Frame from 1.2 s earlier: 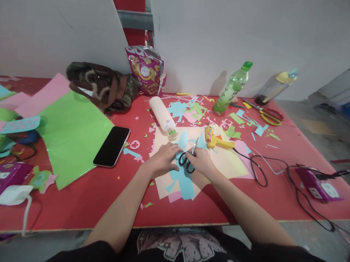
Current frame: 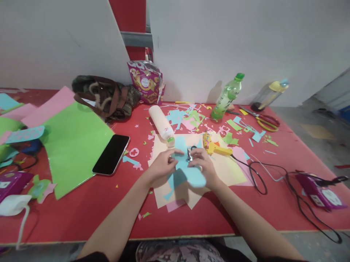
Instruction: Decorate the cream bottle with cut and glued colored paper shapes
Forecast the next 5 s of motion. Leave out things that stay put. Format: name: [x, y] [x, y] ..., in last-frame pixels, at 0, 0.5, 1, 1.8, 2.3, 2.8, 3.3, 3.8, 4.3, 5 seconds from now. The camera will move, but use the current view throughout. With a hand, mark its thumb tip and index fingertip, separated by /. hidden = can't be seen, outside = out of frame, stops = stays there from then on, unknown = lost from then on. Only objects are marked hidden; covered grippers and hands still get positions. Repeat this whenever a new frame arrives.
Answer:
rounded blue paper strip: [187, 166] [186, 158] [176, 158] [172, 153] [170, 157] [172, 149] [173, 150] [173, 150] [174, 150] [173, 147]
yellow hot glue gun: [211, 146] [211, 146] [209, 145] [217, 136] [213, 146] [205, 151] [202, 153] stops
left hand: [179, 162]/[185, 154] [182, 158]/[185, 155] [175, 150]/[177, 150] [171, 149]/[172, 145] [170, 151]/[170, 153] [165, 152]/[170, 150] stops
right hand: [188, 166]/[188, 168] [191, 160]/[193, 163] [215, 151]/[213, 143] [215, 148]/[215, 138] [205, 151]/[205, 146] [196, 159]/[194, 155] [194, 161]/[194, 155] [194, 161]/[197, 157] [195, 159]/[197, 159] [195, 159]/[194, 156]

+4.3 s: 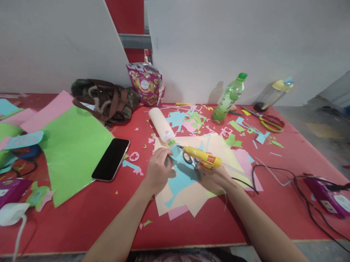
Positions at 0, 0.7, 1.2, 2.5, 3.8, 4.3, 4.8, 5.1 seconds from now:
rounded blue paper strip: [174, 154] [174, 152] [171, 151] [187, 166] [185, 162] [185, 156] [187, 158] [187, 155]
yellow hot glue gun: [205, 157] [204, 157] [207, 148] stops
left hand: [166, 156]/[173, 156] [164, 155]/[171, 155] [163, 153]/[168, 152] [182, 158]/[181, 155] [179, 155]/[177, 154] [176, 154]/[173, 151] [172, 152]/[169, 149] [169, 149]/[166, 147]
right hand: [197, 164]/[199, 163] [197, 163]/[196, 160] [203, 157]/[204, 150] [194, 163]/[194, 167] [189, 168]/[190, 164] [194, 163]/[196, 159] [198, 161]/[200, 159] [199, 160]/[200, 157]

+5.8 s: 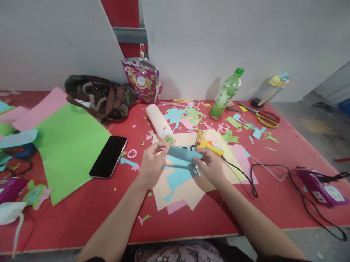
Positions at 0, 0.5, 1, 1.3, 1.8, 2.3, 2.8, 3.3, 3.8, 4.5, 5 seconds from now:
rounded blue paper strip: [184, 154] [184, 151] [184, 151] [184, 151] [184, 152] [186, 151] [180, 154] [175, 156] [171, 154] [167, 145] [165, 141]
yellow hot glue gun: [203, 143] [203, 143] [203, 143] [203, 143] [203, 143] [203, 143] [203, 143] [203, 143] [204, 143] [212, 137] [230, 132]
left hand: [169, 146]/[169, 149] [163, 143]/[163, 144] [174, 147]/[172, 148] [171, 146]/[168, 148] [174, 148]/[172, 147] [160, 141]/[159, 144] [183, 153]/[185, 154] [174, 151]/[177, 146] [173, 148]/[171, 146] [170, 148]/[167, 140] [173, 147]/[164, 136]
right hand: [195, 157]/[195, 153] [197, 154]/[199, 152] [197, 156]/[200, 152] [198, 155]/[200, 152] [197, 156]/[200, 152] [199, 154]/[201, 152] [195, 162]/[189, 163] [189, 165]/[187, 159] [212, 153]/[209, 142] [215, 147]/[215, 137] [222, 139]/[215, 141]

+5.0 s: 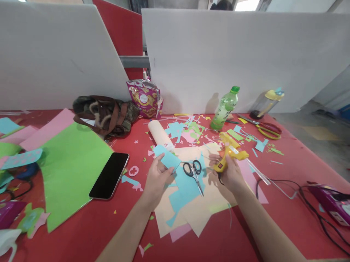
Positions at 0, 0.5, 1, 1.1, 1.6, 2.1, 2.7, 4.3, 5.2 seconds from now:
rounded blue paper strip: [167, 158] [162, 155] [162, 156] [162, 157] [164, 157] [164, 157] [165, 157] [167, 157] [191, 185]
yellow hot glue gun: [231, 149] [209, 162] [202, 175] [202, 176] [201, 176] [201, 177] [201, 176] hidden [213, 156]
left hand: [175, 164]/[165, 153] [167, 160]/[160, 151] [166, 160]/[160, 152] [166, 160]/[160, 152] [167, 161]/[161, 153] [167, 161]/[162, 153] [168, 161]/[162, 153] [169, 163]/[163, 153] [189, 198]/[187, 189]
right hand: [224, 155]/[216, 156] [205, 178]/[200, 175] [196, 188]/[197, 191] [196, 188]/[197, 192] [195, 188]/[202, 196] [196, 189]/[200, 194] [197, 189]/[199, 197] unknown

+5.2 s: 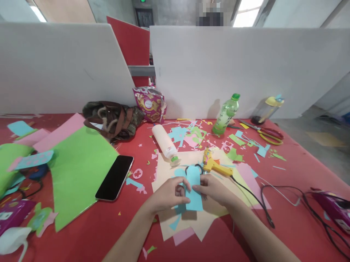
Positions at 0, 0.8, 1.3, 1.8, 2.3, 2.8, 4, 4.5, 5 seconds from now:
rounded blue paper strip: [194, 188] [213, 166] [214, 166] [214, 166] [214, 163] [217, 159] [207, 163] stops
cream paper-wrapped bottle: [165, 143] [166, 143] [169, 148] [172, 153] [171, 159] [174, 177] [179, 182] [181, 184] hidden
left hand: [191, 201]/[189, 192] [165, 140]/[158, 136] unknown
right hand: [192, 186]/[198, 192] [211, 165]/[217, 175] [213, 164]/[216, 174] [212, 165]/[216, 175] [208, 167]/[213, 168] [209, 163]/[212, 165] [197, 166]/[198, 169] stops

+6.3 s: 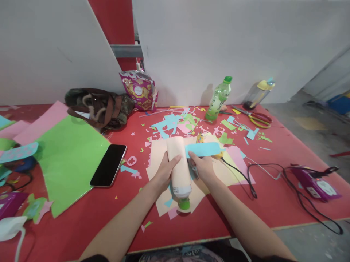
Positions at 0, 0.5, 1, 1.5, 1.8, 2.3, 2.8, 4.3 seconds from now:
rounded blue paper strip: [203, 150] [203, 151] [203, 151] [185, 139] [179, 128] stops
cream paper-wrapped bottle: [179, 169] [180, 170] [181, 171] [168, 157] [162, 141] [163, 135] stops
jagged blue paper offcut: [169, 202] [169, 202] [169, 202] [169, 202] [169, 202] [169, 202] [180, 181] [174, 173]
left hand: [181, 154]/[178, 151] [184, 156]/[179, 151] [185, 156]/[178, 151] [169, 144]/[168, 144] [162, 131]/[163, 134] [167, 139]/[165, 133] [184, 184]/[188, 172] [167, 161]/[168, 164]
right hand: [189, 152]/[196, 161] [189, 153]/[194, 162] [189, 154]/[193, 162] [199, 146]/[196, 147] [195, 149]/[196, 149] [187, 161]/[184, 163] [180, 182]/[176, 166] [182, 186]/[178, 165]

